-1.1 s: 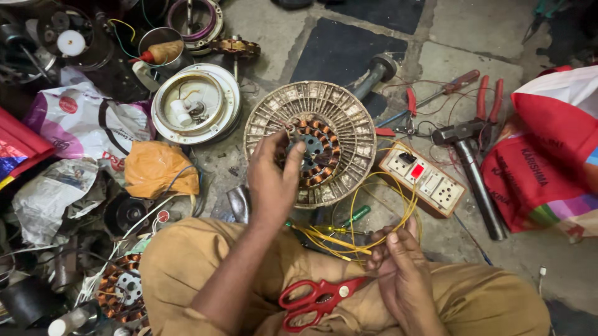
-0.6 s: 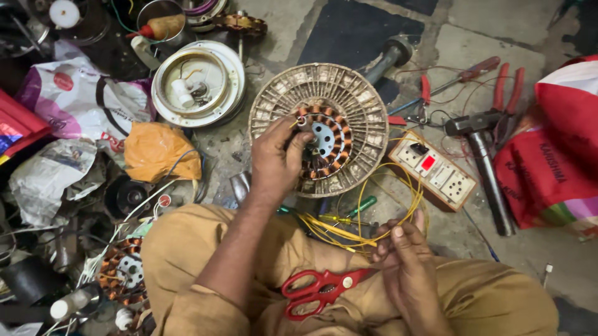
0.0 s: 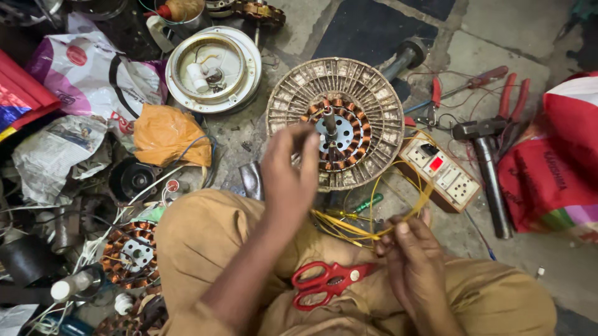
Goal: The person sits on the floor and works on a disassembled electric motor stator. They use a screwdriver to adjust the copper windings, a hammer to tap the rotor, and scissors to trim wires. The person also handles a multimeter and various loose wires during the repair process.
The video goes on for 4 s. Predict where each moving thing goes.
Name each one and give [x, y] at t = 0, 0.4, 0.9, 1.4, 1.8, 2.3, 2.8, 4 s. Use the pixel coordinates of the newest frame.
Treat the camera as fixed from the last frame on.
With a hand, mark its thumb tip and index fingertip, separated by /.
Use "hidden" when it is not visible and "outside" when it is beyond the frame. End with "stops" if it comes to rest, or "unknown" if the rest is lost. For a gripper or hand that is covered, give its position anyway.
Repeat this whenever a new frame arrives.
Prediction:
yellow test lead wires: [385, 231] [292, 208] [234, 116] [262, 113] [267, 113] [279, 115] [282, 114] [286, 121]
yellow-handled screwdriver: [339, 214] [339, 214] [339, 214] [339, 214] [340, 204] [388, 214] [411, 156] [406, 164]
left hand: [323, 146]/[320, 134] [292, 221]/[296, 215] [237, 118]/[244, 118] [265, 116]/[270, 114] [271, 116]/[276, 114] [281, 116]/[288, 115] [284, 119]/[290, 118] [285, 130]/[292, 127]
right hand: [403, 226]/[394, 219] [299, 233]/[300, 223] [370, 263]/[357, 241] [356, 218]/[357, 219] [347, 217]/[352, 208] [371, 225]/[371, 218] [378, 163]/[385, 156] [365, 170]/[379, 167]

